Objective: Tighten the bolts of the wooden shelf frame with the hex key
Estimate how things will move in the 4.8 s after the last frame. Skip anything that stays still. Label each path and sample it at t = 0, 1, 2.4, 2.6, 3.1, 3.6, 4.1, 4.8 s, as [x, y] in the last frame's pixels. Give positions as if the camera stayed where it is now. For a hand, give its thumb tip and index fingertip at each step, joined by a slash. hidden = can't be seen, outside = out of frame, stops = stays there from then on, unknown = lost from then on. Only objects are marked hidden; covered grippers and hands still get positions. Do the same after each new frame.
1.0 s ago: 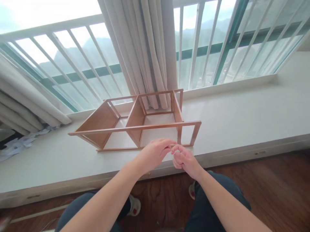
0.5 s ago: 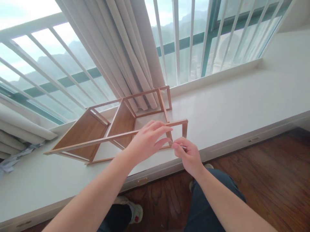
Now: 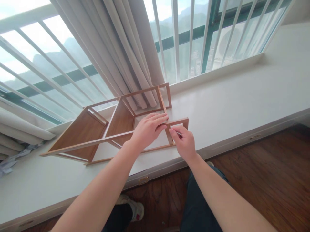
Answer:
silver hex key: [177, 133] [175, 130] [177, 153] [186, 154] [181, 150] [176, 145] [172, 138] [171, 134]
left hand: [166, 126]/[169, 118] [164, 126]/[168, 119] [172, 153]/[174, 158] [184, 150]/[186, 153] [190, 149]/[192, 151] [180, 145]/[184, 148] [174, 139]/[178, 143] [173, 135]/[174, 141]

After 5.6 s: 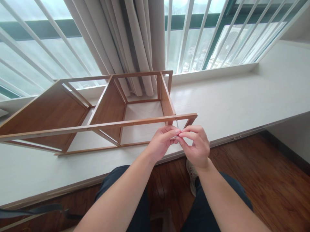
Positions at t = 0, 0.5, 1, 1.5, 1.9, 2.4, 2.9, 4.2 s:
right hand: [179, 137]/[180, 135] [180, 137]/[182, 136] [180, 137]/[180, 135] [179, 136]/[182, 134] [185, 131]/[181, 135] [181, 135]/[184, 133] [180, 138]/[188, 131] [182, 135]/[180, 135]

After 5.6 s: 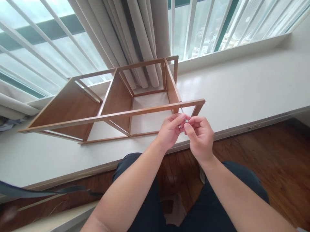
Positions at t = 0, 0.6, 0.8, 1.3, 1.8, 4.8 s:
right hand: [185, 125]/[187, 123] [185, 126]/[188, 123] [183, 126]/[187, 124] [183, 126]/[188, 124] [184, 125]/[188, 123] outside/[210, 209]

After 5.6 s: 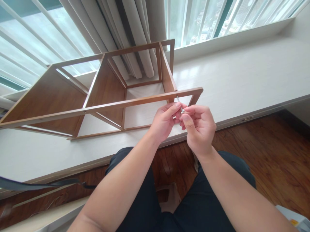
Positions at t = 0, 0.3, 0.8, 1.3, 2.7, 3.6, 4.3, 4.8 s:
right hand: [183, 117]/[185, 111] [179, 116]/[183, 113] [187, 111]/[180, 116] [186, 110]/[182, 114] [181, 116]/[182, 115] [184, 113]/[182, 114] [185, 112]/[182, 114] [183, 113]/[185, 115]

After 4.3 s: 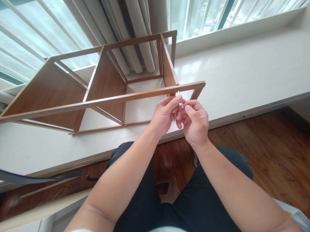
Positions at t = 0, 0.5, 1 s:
right hand: [186, 106]/[183, 108] [185, 107]/[186, 109] [181, 110]/[185, 109]

